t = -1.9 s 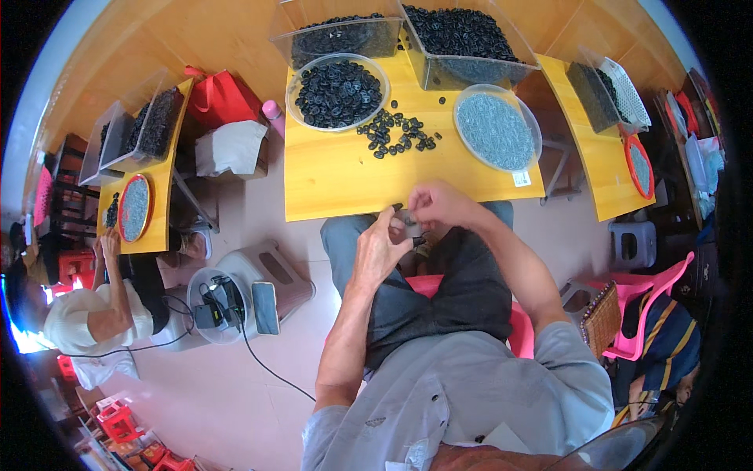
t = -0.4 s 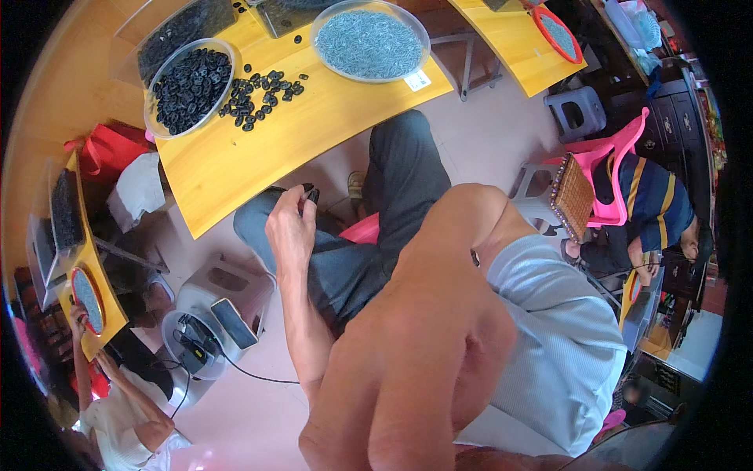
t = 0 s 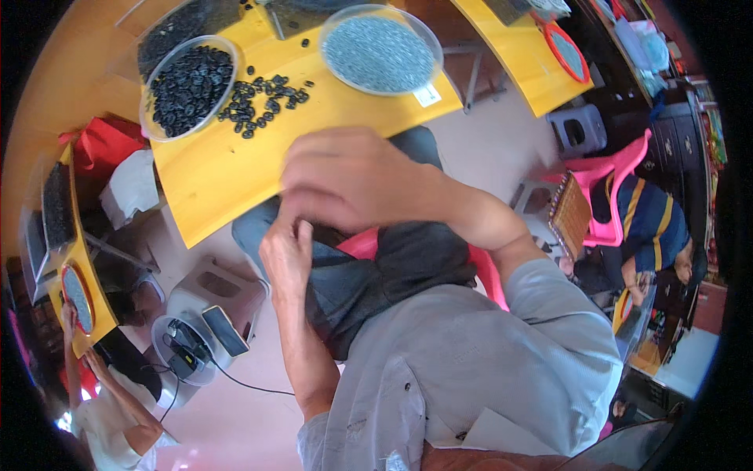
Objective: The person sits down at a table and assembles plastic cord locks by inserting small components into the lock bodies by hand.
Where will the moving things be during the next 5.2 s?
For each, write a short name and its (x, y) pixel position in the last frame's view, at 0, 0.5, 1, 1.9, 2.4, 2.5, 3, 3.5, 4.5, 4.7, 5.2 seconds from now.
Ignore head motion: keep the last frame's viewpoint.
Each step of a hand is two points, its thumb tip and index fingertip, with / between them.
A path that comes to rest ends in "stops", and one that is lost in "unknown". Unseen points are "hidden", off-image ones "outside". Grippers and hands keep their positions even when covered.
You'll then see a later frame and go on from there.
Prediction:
small silver metal spring clip: hidden hidden hidden hidden hidden hidden hidden hidden (366, 64) (315, 110) (283, 133)
left hand: (304, 225)/(298, 213) (300, 235)/(290, 225) (282, 230)/(275, 226) (308, 190)/(299, 178) (327, 152)/(323, 143) (325, 152)/(321, 145) (284, 154)/(285, 145) (287, 155)/(286, 142) (273, 151)/(269, 141) (271, 144)/(266, 135) (275, 143)/(270, 132)
right hand: (316, 207)/(308, 195) (330, 103)/(315, 82) (336, 122)/(332, 117) (323, 166)/(315, 162) (341, 138)/(336, 130) (346, 138)/(340, 130) (403, 73)/(401, 69) (387, 75)/(386, 73) (375, 67)/(369, 65) (324, 104)/(318, 102) (290, 128)/(286, 127)

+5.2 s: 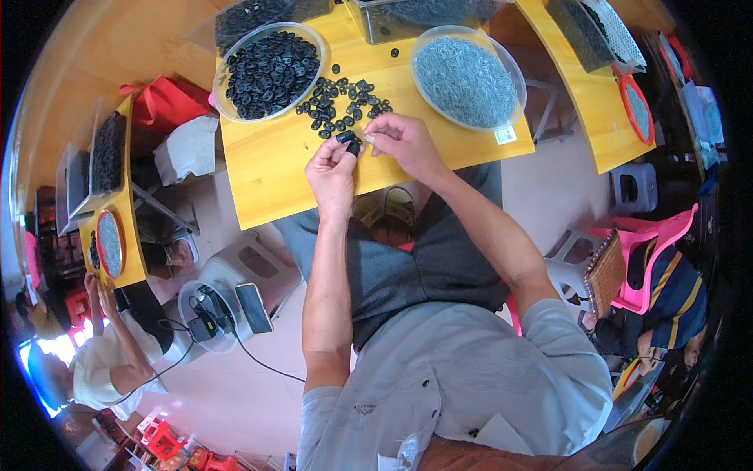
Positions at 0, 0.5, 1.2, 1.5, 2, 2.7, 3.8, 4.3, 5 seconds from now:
black oval plastic cord lock body: hidden (388, 110) (387, 113) (387, 115) (380, 121) (370, 130) (363, 137) (367, 139) (368, 151)
left hand: (352, 147)/(349, 135) (354, 150)/(351, 138) (355, 149)/(352, 139) (350, 149)/(346, 139) (352, 149)/(350, 137) (351, 150)/(351, 136) (351, 147)/(353, 137) (359, 149)/(360, 138) (367, 162)/(363, 148)
right hand: (371, 136)/(366, 134) (370, 139)/(366, 140) (379, 131)/(378, 128) (391, 120)/(390, 110) (396, 120)/(398, 116) (378, 132)/(374, 126) (372, 138)/(369, 132) (375, 135)/(372, 132) (375, 146)/(376, 138)

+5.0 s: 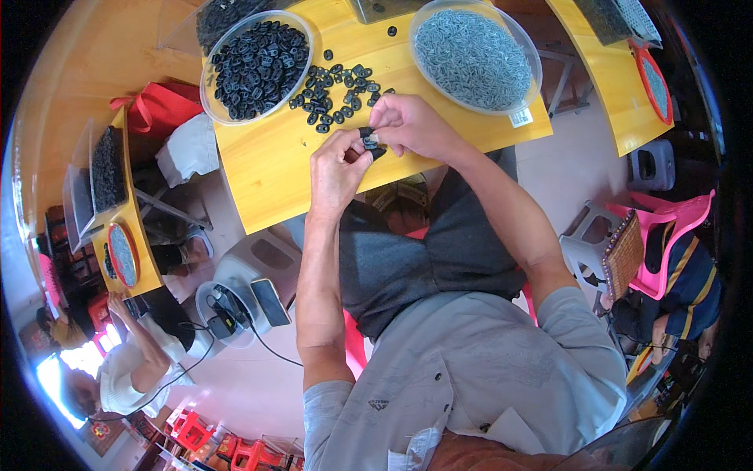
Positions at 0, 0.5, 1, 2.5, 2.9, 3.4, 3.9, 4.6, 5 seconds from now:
left hand: (369, 153)/(364, 139) (369, 154)/(360, 149) (341, 134)/(330, 119) (369, 131)/(366, 117) (358, 135)/(357, 125) (358, 136)/(354, 123) (356, 136)/(353, 124) (361, 136)/(358, 122) (363, 136)/(361, 122)
right hand: (377, 136)/(378, 127) (377, 139)/(379, 134) (355, 96)/(350, 91) (382, 116)/(380, 117) (389, 125)/(387, 123) (475, 76)/(469, 73) (479, 75)/(477, 70) (383, 121)/(380, 113) (383, 121)/(379, 114)

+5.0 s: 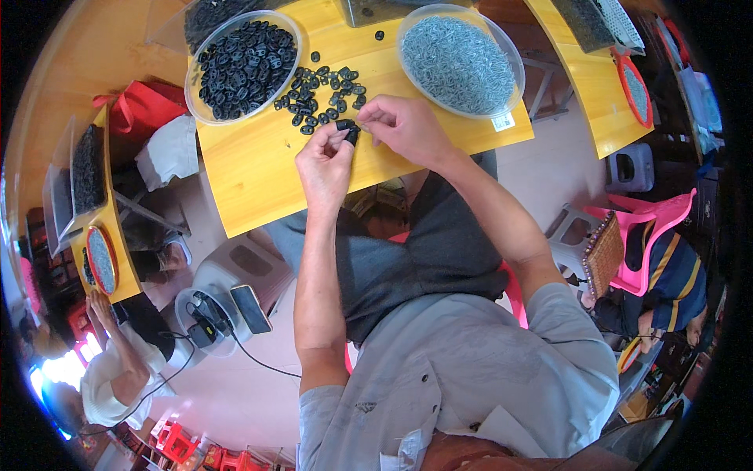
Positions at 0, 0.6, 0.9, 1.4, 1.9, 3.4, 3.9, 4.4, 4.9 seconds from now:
black oval plastic cord lock body: (359, 102) (359, 102) (359, 102) (359, 102) (367, 109) (353, 119) (350, 121) (353, 127) (361, 134)
left hand: (347, 139)/(345, 125) (348, 137)/(348, 126) (348, 138)/(347, 127) (338, 132)/(335, 121) (337, 133)/(335, 121) (338, 135)/(341, 123) (340, 133)/(343, 121) (349, 135)/(348, 121) (361, 144)/(352, 125)
right hand: (368, 124)/(364, 117) (365, 126)/(363, 123) (361, 126)/(364, 126) (378, 103)/(372, 94) (379, 111)/(373, 100) (363, 117)/(358, 120) (359, 117)/(356, 121) (359, 119)/(360, 126) (366, 128)/(367, 131)

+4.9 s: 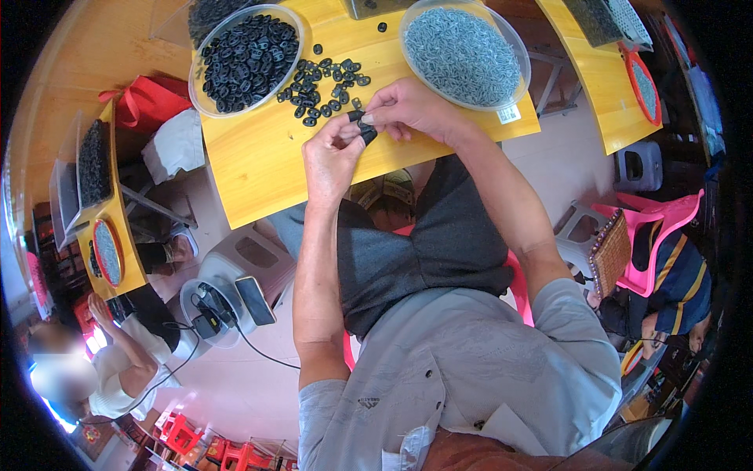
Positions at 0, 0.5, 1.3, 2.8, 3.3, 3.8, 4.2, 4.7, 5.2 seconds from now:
black oval plastic cord lock body: (365, 125) (362, 125) (308, 50) hidden hidden hidden hidden hidden hidden
left hand: (365, 135)/(356, 116) (362, 135)/(354, 128) (319, 117)/(310, 107) (341, 134)/(339, 119) (340, 134)/(339, 120) (346, 131)/(345, 115) stops
right hand: (370, 118)/(371, 122) (367, 123)/(373, 125) (318, 46)/(315, 52) (458, 61)/(459, 56) (465, 67)/(465, 65) (378, 117)/(380, 111) (371, 120)/(373, 115) (371, 121)/(367, 116) (368, 117)/(366, 114)

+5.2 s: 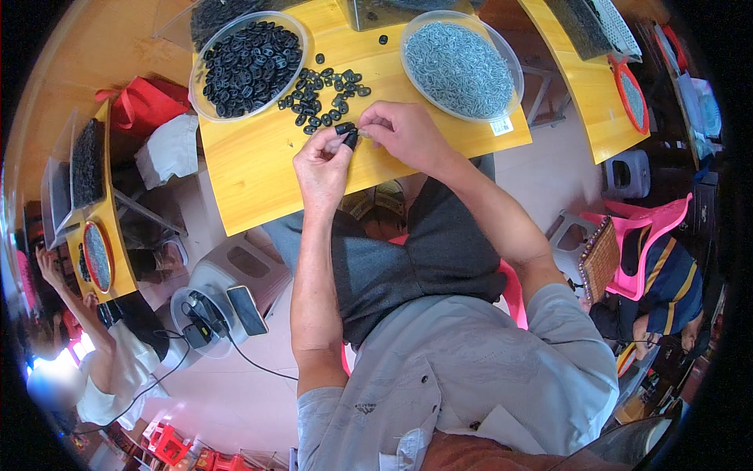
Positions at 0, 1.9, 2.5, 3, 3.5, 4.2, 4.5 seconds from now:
black oval plastic cord lock body: (364, 91) (352, 125) (352, 121) (350, 123) (355, 118) (347, 122) (346, 122)
left hand: (349, 141)/(348, 129) (331, 134)/(328, 122) (333, 133)/(327, 121) (334, 131)/(330, 121) (339, 131)/(335, 121) stops
right hand: (368, 128)/(366, 125) (361, 128)/(355, 116) (358, 122)/(352, 112) (356, 125)/(349, 113) (361, 121)/(352, 109) (358, 120)/(352, 115) (356, 121)/(351, 115)

